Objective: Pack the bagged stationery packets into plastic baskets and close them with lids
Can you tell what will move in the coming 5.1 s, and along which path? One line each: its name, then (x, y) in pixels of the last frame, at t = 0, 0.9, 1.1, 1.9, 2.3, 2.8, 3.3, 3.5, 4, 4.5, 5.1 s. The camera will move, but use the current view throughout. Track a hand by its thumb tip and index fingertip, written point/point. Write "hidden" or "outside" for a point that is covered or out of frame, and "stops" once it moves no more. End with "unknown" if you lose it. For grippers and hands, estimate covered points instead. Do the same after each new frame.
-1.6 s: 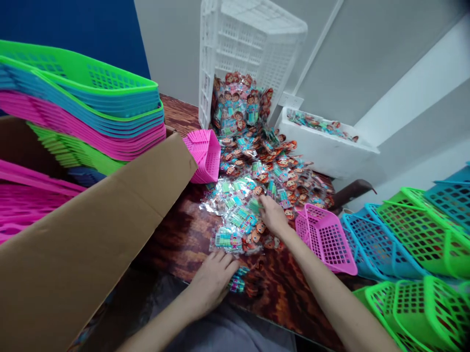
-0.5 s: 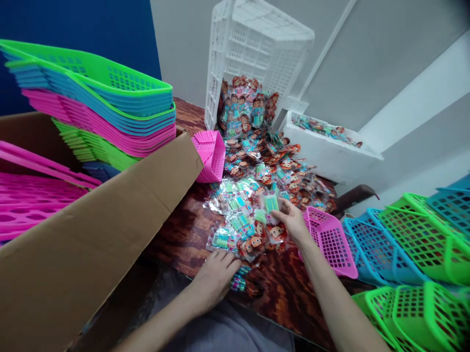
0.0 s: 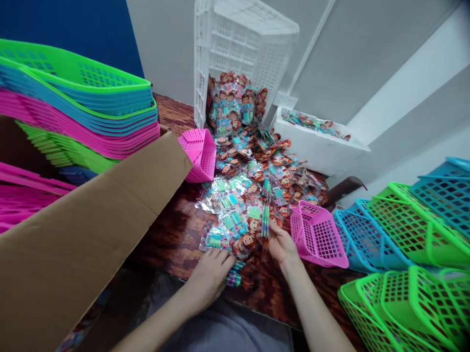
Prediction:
stack of bagged stationery packets: (236, 276) (239, 284) (239, 282) (239, 282) (238, 288) (238, 291) (237, 291) (237, 292) (238, 284) (242, 279) (239, 286)
bagged green stationery with cartoon card: (266, 227) (273, 245) (268, 248) (260, 237) (232, 255) (232, 262) (237, 268) (237, 269) (234, 270) hidden hidden
bagged green stationery with cartoon card: hidden hidden hidden hidden hidden hidden hidden hidden hidden (237, 208) (227, 216)
left hand: (223, 277)/(235, 265) (225, 283)/(237, 276) (224, 283)/(240, 268) (227, 282)/(237, 273) (231, 282)/(238, 274) (230, 286)/(238, 277) (224, 285)/(236, 275) (226, 285)/(235, 277) (225, 278)/(244, 263) (231, 278)/(241, 267) (230, 282)/(239, 271)
right hand: (267, 222)/(268, 216) (272, 236)/(271, 227) (268, 237)/(267, 229) (262, 222)/(259, 219) (241, 257)/(233, 254) (253, 268)/(236, 264) (255, 279)/(239, 266) (254, 281)/(239, 265) (255, 281)/(241, 274) (240, 208)/(242, 201) (230, 227)/(226, 229)

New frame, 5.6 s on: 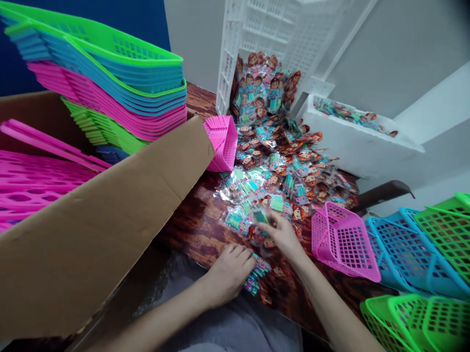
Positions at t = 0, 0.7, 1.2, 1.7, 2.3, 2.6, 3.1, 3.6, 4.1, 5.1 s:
bagged green stationery with cartoon card: (261, 221) (247, 238) (248, 252) (248, 261) hidden hidden hidden hidden hidden hidden
bagged teal stationery with cartoon card: hidden hidden (237, 226) (237, 226) (235, 225) (238, 227) (274, 241) (256, 251) hidden hidden
bagged teal stationery with cartoon card: hidden hidden hidden hidden hidden hidden (253, 225) (253, 225) (248, 222) (251, 243)
left hand: (246, 275)/(256, 265) (243, 271)/(248, 267) (244, 274)/(252, 266) (240, 272)/(258, 257) (243, 277)/(252, 257) (244, 278)/(254, 256) (240, 283)/(254, 254) (242, 276)/(255, 258) (238, 281)/(256, 259) (237, 282)/(258, 257)
right hand: (255, 225)/(255, 224) (255, 242)/(245, 217) (261, 262)/(253, 228) (261, 261)/(248, 243) (240, 227)/(237, 217) (246, 229)/(239, 225) (274, 228)/(270, 226) (260, 249)/(251, 246) (258, 219)/(250, 210) (259, 246)/(248, 234)

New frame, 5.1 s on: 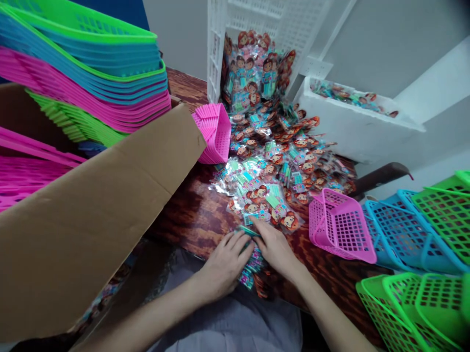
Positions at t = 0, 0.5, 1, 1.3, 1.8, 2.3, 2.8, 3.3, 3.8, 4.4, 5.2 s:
stack of bagged stationery packets: (252, 266) (252, 260) (241, 255) (248, 252) (367, 219) (336, 224) (328, 225) (322, 225) (325, 225) (324, 220) (328, 228)
pink plastic basket with handles: (341, 226) (341, 226) (341, 226) (341, 226) (340, 226) (330, 231) (327, 231) (329, 232) (330, 228) (325, 226) (336, 234)
left hand: (236, 271)/(256, 246) (239, 256)/(255, 235) (230, 256)/(243, 234) (240, 252)/(246, 228) (332, 213)/(325, 203) (319, 221)/(321, 217) (312, 222)/(315, 220) (314, 224)/(318, 221) (315, 224)/(318, 220) (310, 221)/(313, 220) (319, 225)/(324, 221)
right hand: (257, 236)/(246, 224) (243, 285)/(253, 226) (237, 276)/(244, 225) (247, 280)/(249, 223) (366, 211)/(386, 196) (330, 213)/(325, 215) (329, 215)/(333, 201) (321, 225)/(326, 208) (324, 245)/(314, 211) (317, 232)/(313, 211) (321, 244)/(317, 216)

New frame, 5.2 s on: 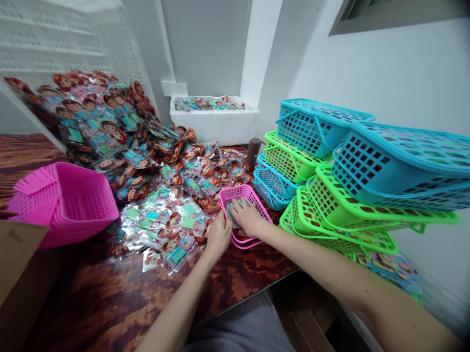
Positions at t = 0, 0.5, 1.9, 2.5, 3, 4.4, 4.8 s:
small bunch of bagged stationery packets: hidden hidden (196, 237) (205, 244) (188, 278) (170, 294) (173, 325)
left hand: (228, 219)/(232, 212) (226, 221)/(229, 216) (153, 236)/(158, 220) (156, 264)/(143, 260) (156, 272)/(148, 269) (163, 327)/(168, 319) (159, 349)/(160, 339)
right hand: (241, 230)/(230, 209) (235, 227)/(222, 209) (201, 240)/(196, 222) (201, 245)/(207, 242) (180, 271)/(190, 258) (182, 285)/(166, 284) (188, 320)/(171, 299)

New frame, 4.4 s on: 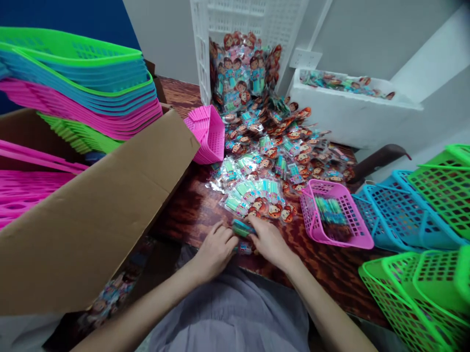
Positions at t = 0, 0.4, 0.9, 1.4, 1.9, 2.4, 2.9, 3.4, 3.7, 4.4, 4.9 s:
small bunch of bagged stationery packets: (244, 232) (241, 253) (245, 257) (247, 257) (245, 257) (240, 251) (241, 258) (237, 239) stops
green stationery packets with cartoon cards: (241, 201) (241, 201) (241, 201) (241, 201) (237, 201) (242, 201) (246, 194) (239, 225) (241, 220) stops
left hand: (233, 247)/(237, 246) (228, 258)/(231, 253) (228, 261)/(232, 255) (234, 255)/(244, 248) (231, 255)/(234, 257) (226, 254)/(237, 241) (228, 256)/(231, 256) (223, 237)/(227, 237) (224, 239)/(229, 238) (224, 241)/(228, 243) (223, 240)/(227, 242)
right hand: (254, 233)/(243, 223) (253, 259)/(245, 236) (267, 275)/(256, 242) (257, 260)/(244, 253) (242, 213)/(239, 203) (245, 211)/(245, 205) (251, 200)/(253, 199) (255, 225)/(246, 223) (256, 216)/(250, 203) (252, 214)/(248, 207) (252, 217)/(250, 216)

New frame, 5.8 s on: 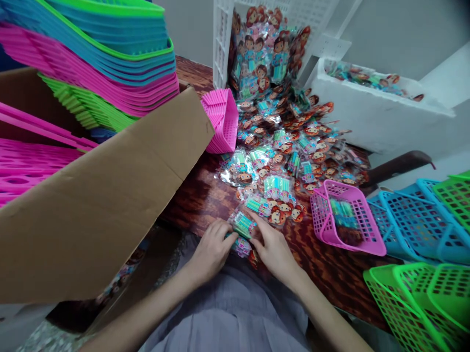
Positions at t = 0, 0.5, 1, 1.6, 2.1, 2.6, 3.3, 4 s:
small bunch of bagged stationery packets: (243, 247) (242, 253) (247, 251) (250, 252) (253, 254) (257, 251) stops
green stationery packets with cartoon cards: (245, 226) (240, 237) hidden hidden hidden hidden hidden hidden
bagged teal stationery with cartoon card: (261, 207) (261, 207) (261, 207) (254, 229) (251, 243) hidden hidden hidden
green and teal stationery packets: (278, 193) (278, 193) (278, 193) (278, 193) (278, 193) (276, 195) (283, 203) (282, 211)
left hand: (230, 241)/(239, 236) (227, 245)/(243, 232) (235, 246)/(239, 244) (233, 243)/(243, 238) (236, 245)/(251, 233) (237, 247)/(246, 243) stops
right hand: (257, 238)/(249, 211) (250, 245)/(241, 239) (261, 229)/(258, 227) (265, 232)/(259, 203) (259, 241)/(255, 243) (281, 200)/(284, 189) (286, 206)/(297, 188) (274, 214)/(278, 203)

